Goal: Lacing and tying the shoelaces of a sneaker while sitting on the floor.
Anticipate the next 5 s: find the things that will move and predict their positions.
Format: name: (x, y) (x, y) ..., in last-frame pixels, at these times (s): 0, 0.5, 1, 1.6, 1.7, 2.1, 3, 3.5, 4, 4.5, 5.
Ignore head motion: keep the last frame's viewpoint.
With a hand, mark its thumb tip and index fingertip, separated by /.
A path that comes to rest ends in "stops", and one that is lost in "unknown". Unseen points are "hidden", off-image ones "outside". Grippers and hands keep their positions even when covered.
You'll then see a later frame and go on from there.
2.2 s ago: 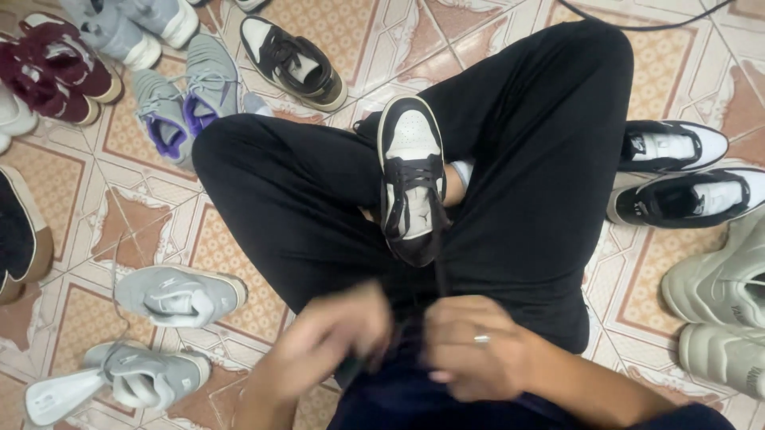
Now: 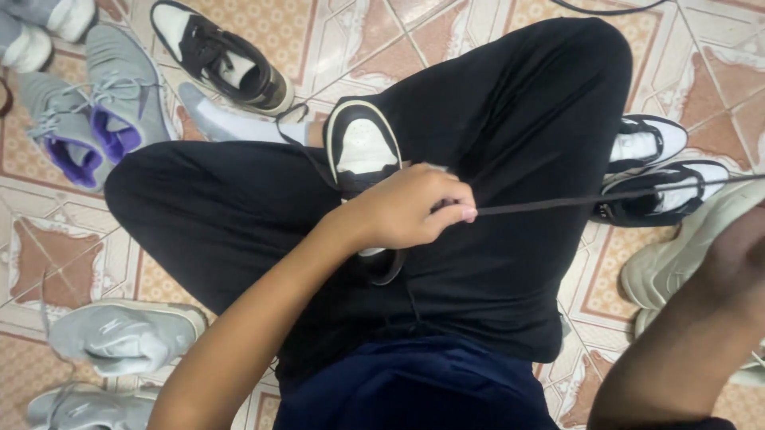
black and white sneaker: (367, 173) (380, 184) (364, 190) (366, 184) (367, 185) (361, 182) (353, 192) (347, 183) (352, 175) stops
black and white sneaker: (222, 57) (222, 57) (222, 57) (222, 57) (222, 57) (222, 57) (222, 57) (222, 57) (252, 46) (250, 42) (228, 59)
black shoelace: (538, 205) (520, 201) (456, 195) (450, 189) (443, 175) stops
left hand: (467, 209)/(464, 223) (403, 204)/(408, 192) (350, 205)/(349, 206) (381, 246)/(379, 223) (379, 235)/(382, 219) (380, 236)/(378, 243) (301, 145)/(292, 144) (282, 125)/(256, 92) (326, 124)/(302, 111) (328, 129)/(316, 118) (320, 123)/(277, 97)

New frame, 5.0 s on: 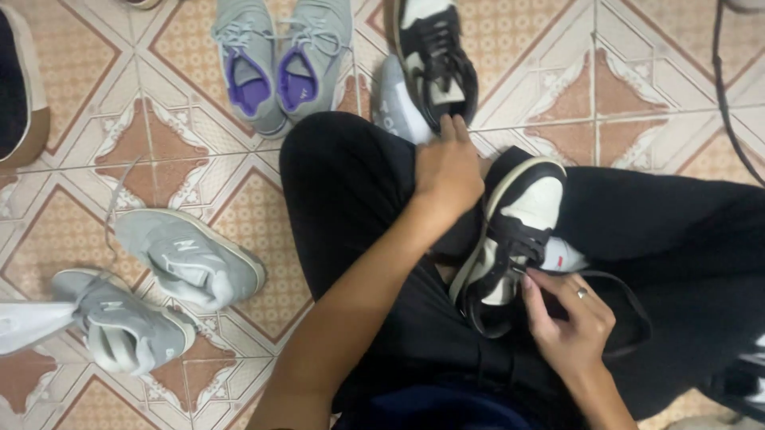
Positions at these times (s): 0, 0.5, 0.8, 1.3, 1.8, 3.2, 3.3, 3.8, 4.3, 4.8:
black and white sneaker: (508, 245) (508, 258) (511, 260) (508, 255) (507, 256) (516, 259) stops
black and white sneaker: (435, 57) (444, 122) stops
black shoelace: (574, 274) (509, 249) (492, 247) (475, 260) (470, 258) (481, 266) (482, 265) (513, 288) (542, 281) (496, 266)
left hand: (474, 161)/(451, 115) (487, 176)/(490, 155) (475, 270)/(490, 258) (467, 281)/(474, 269) (475, 278)/(481, 269) (495, 297)/(493, 272) (493, 295)/(494, 273) (497, 287)/(502, 274) (495, 283)/(496, 281) (499, 283)/(501, 283)
right hand: (529, 281)/(530, 273) (552, 298)/(532, 267) (512, 271)/(510, 276) (504, 263)/(509, 275) (501, 264)/(506, 285) (511, 280)/(504, 284) (515, 280)/(505, 285) (576, 340)/(563, 315) (659, 318)/(699, 343) (496, 298)/(498, 297)

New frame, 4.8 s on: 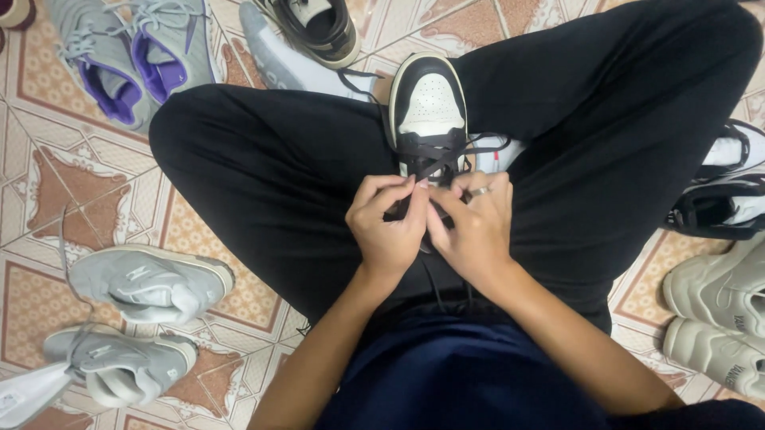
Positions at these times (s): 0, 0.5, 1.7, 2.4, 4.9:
black and white sneaker: (430, 148) (431, 150) (437, 152) (444, 155) (457, 145)
black shoelace: (433, 167) (432, 168) (476, 228) (525, 253) hidden
left hand: (419, 181)/(418, 180) (418, 180)/(417, 179) (422, 188)/(422, 180) (428, 186)/(425, 184) (475, 210)/(478, 184)
right hand: (425, 198)/(426, 195) (428, 187)/(423, 189) (556, 294)/(552, 284) (663, 350)/(661, 343) unknown

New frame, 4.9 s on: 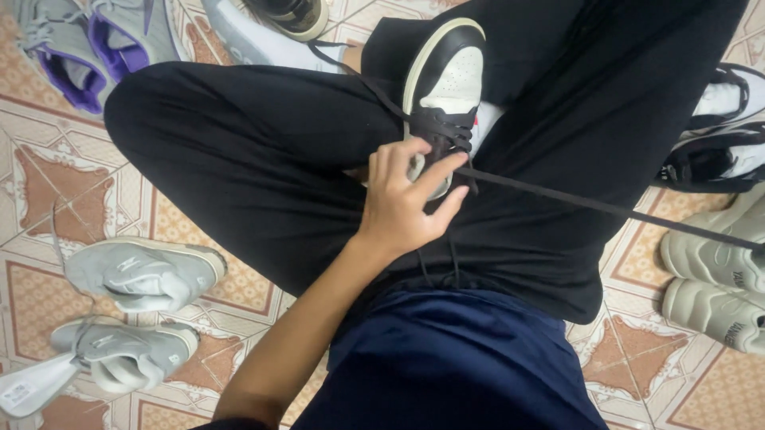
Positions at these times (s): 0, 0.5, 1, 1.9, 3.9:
black and white sneaker: (442, 113) (468, 149) (493, 184) (476, 157) hidden
black shoelace: hidden (477, 191) (526, 140) (427, 204) hidden
left hand: (465, 181)/(466, 153) (483, 242)/(471, 205) (428, 194)/(447, 222) unknown

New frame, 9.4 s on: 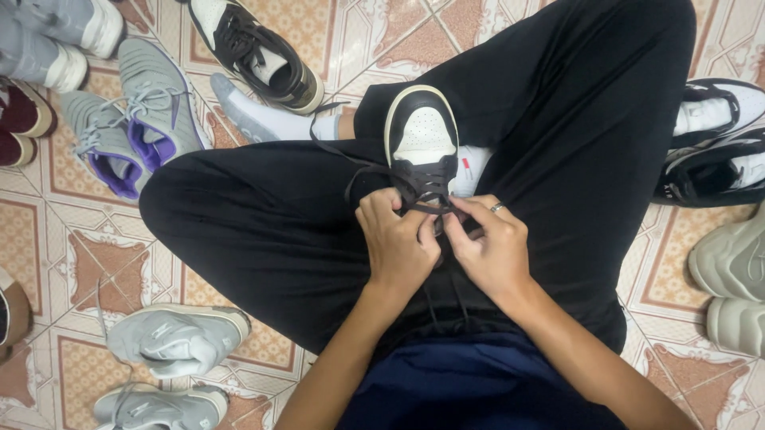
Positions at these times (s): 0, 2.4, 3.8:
black and white sneaker: (422, 167) (417, 175) (422, 148)
black shoelace: (430, 205) (389, 298) (439, 200)
left hand: (436, 212)/(431, 218) outside (440, 213)/(433, 202)

